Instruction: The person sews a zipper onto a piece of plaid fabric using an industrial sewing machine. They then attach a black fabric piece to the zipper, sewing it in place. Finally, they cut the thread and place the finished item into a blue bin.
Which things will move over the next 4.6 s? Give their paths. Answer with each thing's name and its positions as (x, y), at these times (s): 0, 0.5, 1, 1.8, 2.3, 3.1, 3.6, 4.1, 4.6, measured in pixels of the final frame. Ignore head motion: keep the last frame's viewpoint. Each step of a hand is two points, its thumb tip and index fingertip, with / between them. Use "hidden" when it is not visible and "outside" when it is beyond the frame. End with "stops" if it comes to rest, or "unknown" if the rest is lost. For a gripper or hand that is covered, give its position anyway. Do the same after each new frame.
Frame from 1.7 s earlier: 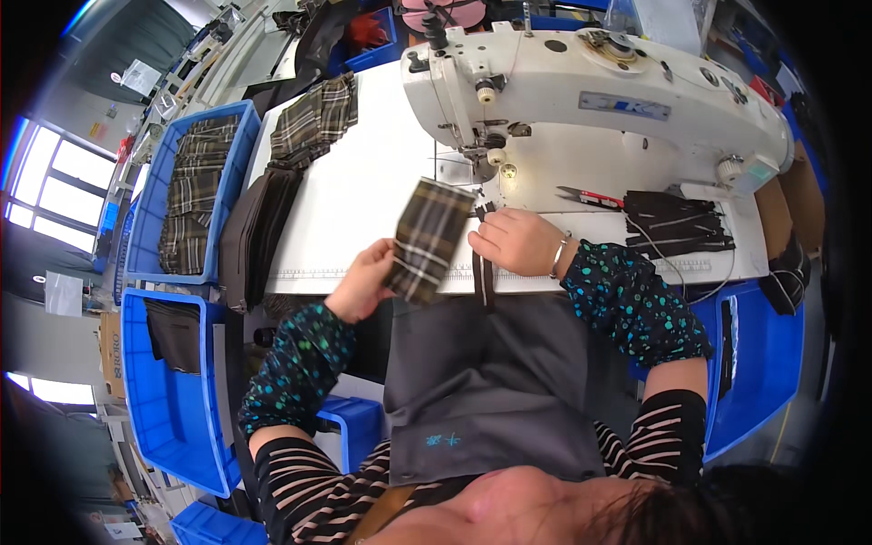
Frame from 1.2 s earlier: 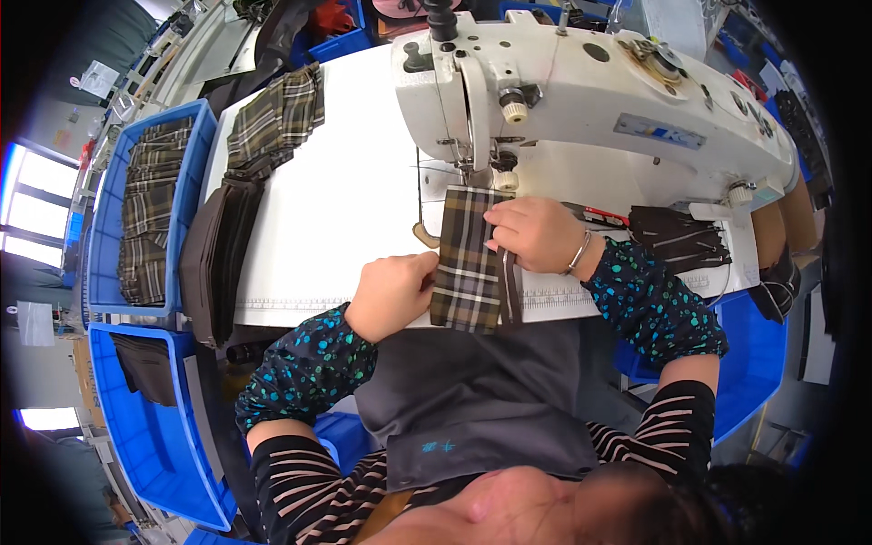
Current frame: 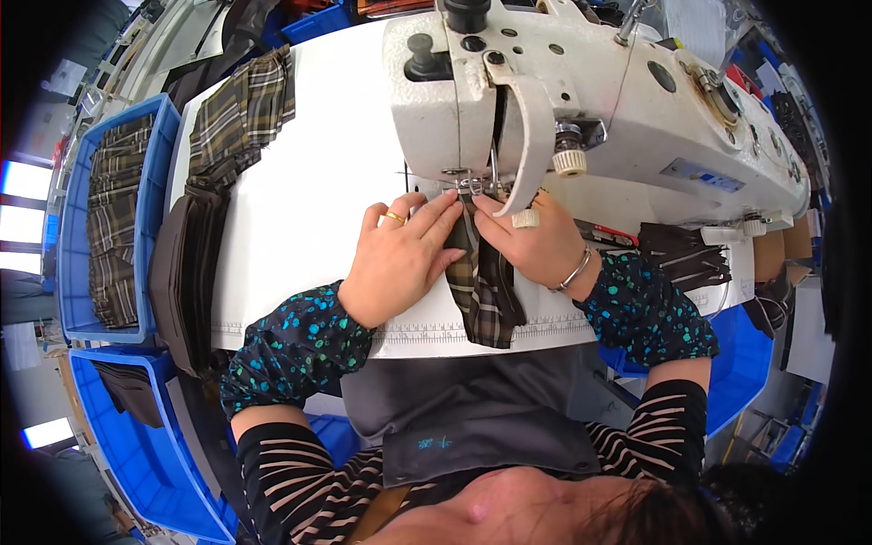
dark metal-toothed zipper: (504, 283) (508, 283) (521, 312) (510, 313) (510, 314) (511, 314) (511, 319) (484, 281) (471, 281)
left hand: (451, 254)/(456, 205) (457, 276)/(458, 229) (463, 380)/(475, 357) outside (380, 536)/outside outside (453, 256)/(457, 207) (452, 264)/(455, 213) (455, 270)/(452, 214)
right hand: (492, 227)/(483, 219) (487, 261)/(477, 248) (498, 352)/(490, 334) (485, 355)/(476, 336) (485, 354)/(473, 338) (486, 352)/(472, 336) (493, 360)/(478, 338) (484, 284)/(473, 266) (487, 284)/(475, 270)

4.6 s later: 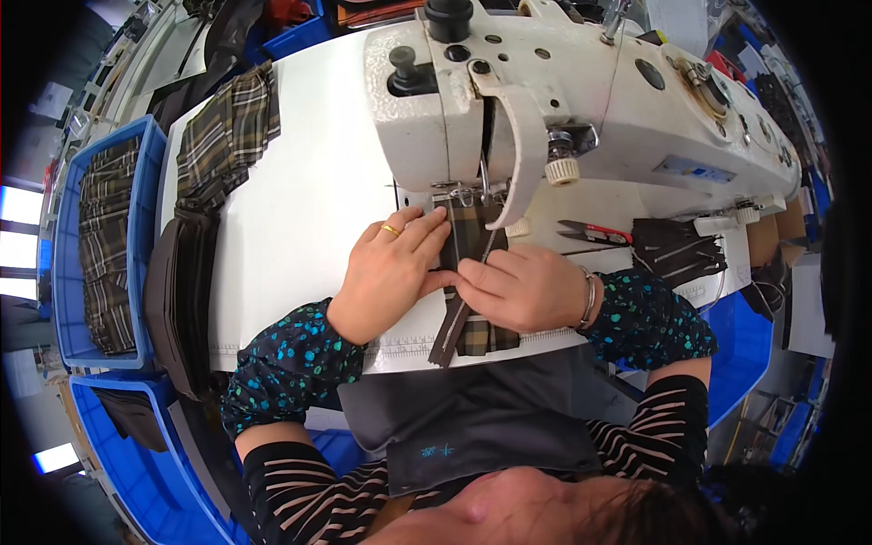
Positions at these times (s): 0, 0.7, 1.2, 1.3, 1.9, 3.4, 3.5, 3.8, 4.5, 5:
left hand: (449, 280)/(443, 224) (437, 278)/(449, 219) (437, 279)/(451, 235) (438, 279)/(452, 235) (445, 292)/(449, 245) (438, 263)/(449, 221) (440, 262)/(449, 221) (439, 260)/(450, 219) (445, 257)/(461, 216) (449, 254)/(460, 212)
right hand: (482, 294)/(470, 281) (481, 264)/(459, 246) (477, 266)/(469, 229) (475, 271)/(470, 219) (478, 292)/(468, 229) (478, 299)/(473, 231) (477, 298)/(472, 231) (477, 298)/(473, 233) (483, 297)/(486, 241) (486, 292)/(490, 240)

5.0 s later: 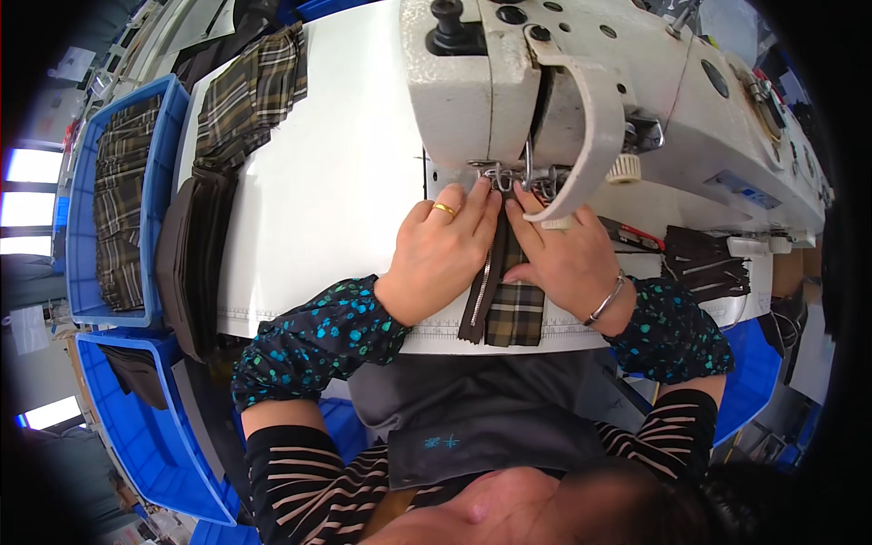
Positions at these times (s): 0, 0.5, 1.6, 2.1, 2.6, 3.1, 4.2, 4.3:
plaid fabric piece: (514, 259) (515, 261) (523, 257) (525, 256) (514, 266) (511, 266) (520, 296) (523, 294)
black fabric panel with slot: hidden hidden hidden hidden (173, 269) (177, 261) (418, 314) (425, 313)
left hand: (474, 235)/(490, 193) (473, 236)/(489, 194) (471, 335)/(491, 315) (477, 340)/(495, 322) (473, 344)/(483, 317) (182, 252)/(180, 253) (442, 285)/(430, 278) (456, 278)/(446, 264)
right hand: (508, 280)/(519, 226) (509, 278)/(520, 227) (503, 348)/(492, 336) (500, 360)/(497, 345) (500, 289)/(497, 227) (498, 290)/(496, 227) (489, 288)/(488, 231) (490, 287)/(489, 232)

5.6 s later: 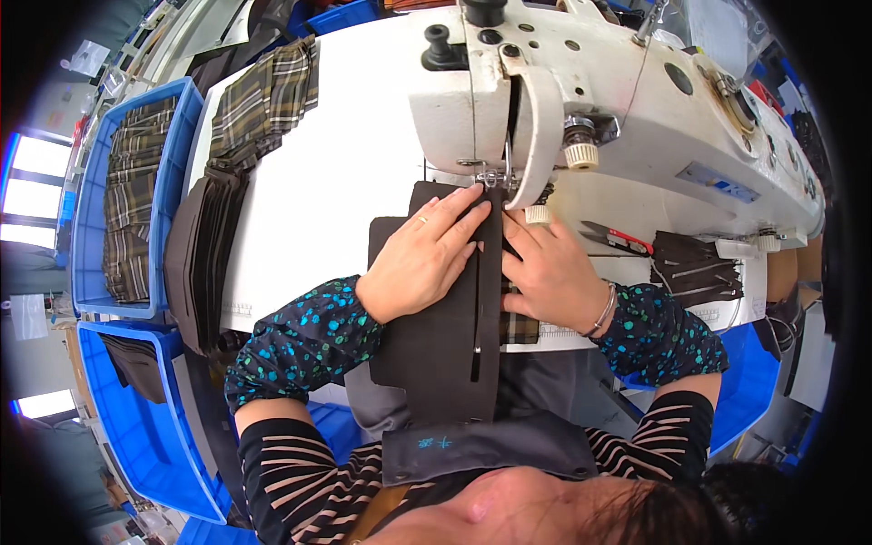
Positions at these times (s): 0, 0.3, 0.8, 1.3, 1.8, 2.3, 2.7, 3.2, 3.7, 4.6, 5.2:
plaid fabric piece: (518, 283) (518, 284) (518, 284) (524, 276) (523, 277) (523, 279) (523, 281) (527, 276) (528, 272) (526, 267) (527, 261)
dark metal-toothed zipper: (481, 270) (483, 271) (483, 271) (488, 262) (488, 262) (488, 264) (489, 267) (486, 264) (487, 260) (487, 254) (484, 251)
black fabric panel with slot: (439, 300) (439, 296) (439, 297) (440, 261) stops
left hand: (464, 249)/(485, 203) (472, 242)/(488, 197) (471, 234)/(484, 195) (463, 190)/(465, 172) (465, 252)/(475, 210) (463, 254)/(478, 214) (461, 250)/(480, 213) (469, 253)/(478, 215) (470, 248)/(479, 209) (474, 288)/(478, 229) (440, 356)/(479, 325)
right hand: (500, 299)/(502, 258) (501, 297)/(500, 255) (501, 295)/(493, 250) (490, 305)/(489, 251) (490, 306)/(489, 248) (494, 302)/(490, 249) (496, 302)/(490, 250) (500, 279)/(496, 216) (497, 277)/(495, 213) (512, 283)/(510, 234) (508, 359)/(508, 353)

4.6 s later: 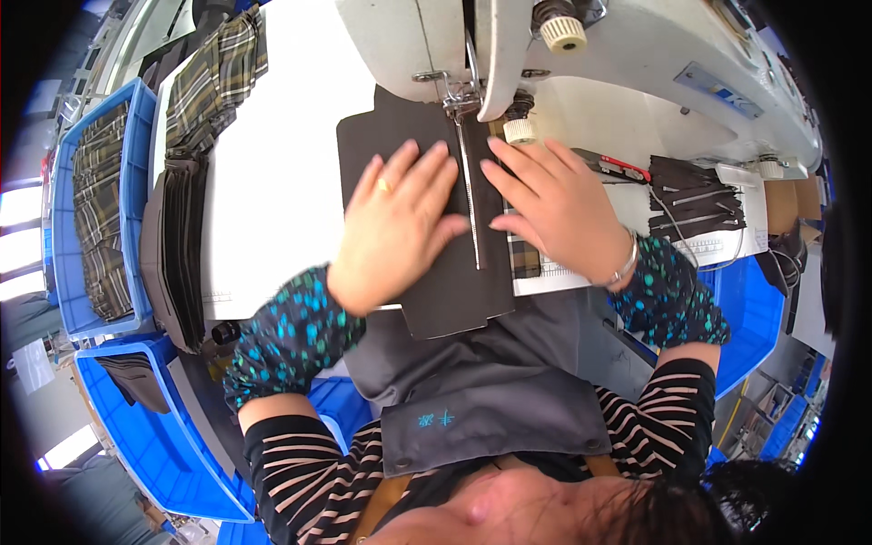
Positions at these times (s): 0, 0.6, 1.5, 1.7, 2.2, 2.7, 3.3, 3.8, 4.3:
left hand: (461, 234)/(456, 168) (434, 312)/(471, 273) (451, 319)/(476, 279) (483, 337)/(480, 283) (457, 185)/(435, 104) (476, 208)/(460, 133) stops
right hand: (501, 223)/(493, 170) (508, 306)/(507, 300) (515, 298)/(524, 287) (497, 241)/(490, 184) (490, 240)/(474, 169) (778, 133)/(787, 121) unknown

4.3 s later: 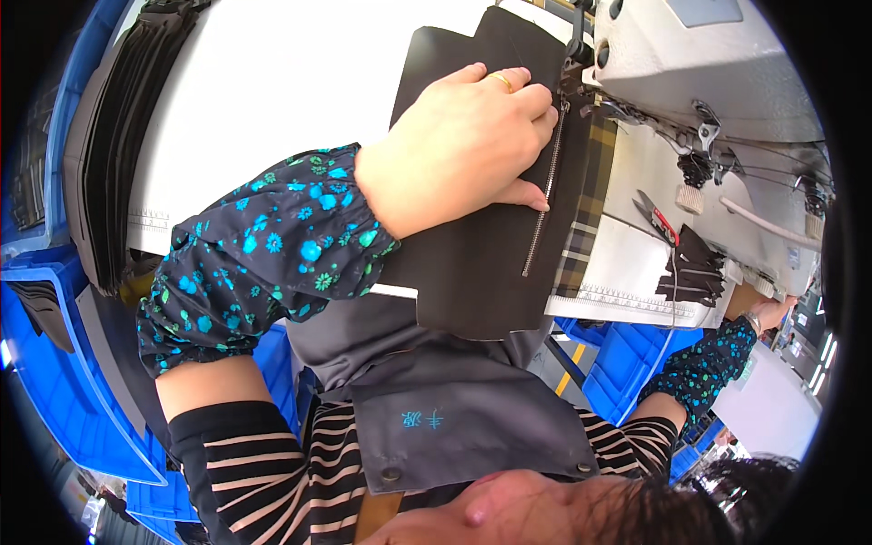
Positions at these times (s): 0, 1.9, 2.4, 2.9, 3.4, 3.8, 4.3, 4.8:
dark metal-toothed zipper: (549, 193) (549, 193) (549, 193) (549, 193) (549, 193) (546, 186) (551, 176) (552, 168)
black fabric panel with slot: (485, 180) (474, 177) (471, 174) (475, 170) (472, 174) (470, 174) (475, 162) (477, 154)
left hand: (529, 194)/(547, 112) (511, 193)/(536, 106) (508, 195)/(535, 110) (509, 191)/(531, 105) (507, 190)/(531, 109) (503, 206)/(527, 134) (502, 187)/(537, 121) (493, 224)/(521, 147)
right hand: (796, 301)/(793, 281) (783, 313)/(787, 302) (534, 184)/(558, 150) (595, 145)/(602, 135) (642, 130)/(636, 109) (521, 223)/(549, 148) (531, 210)/(553, 139) (522, 239)/(548, 159)

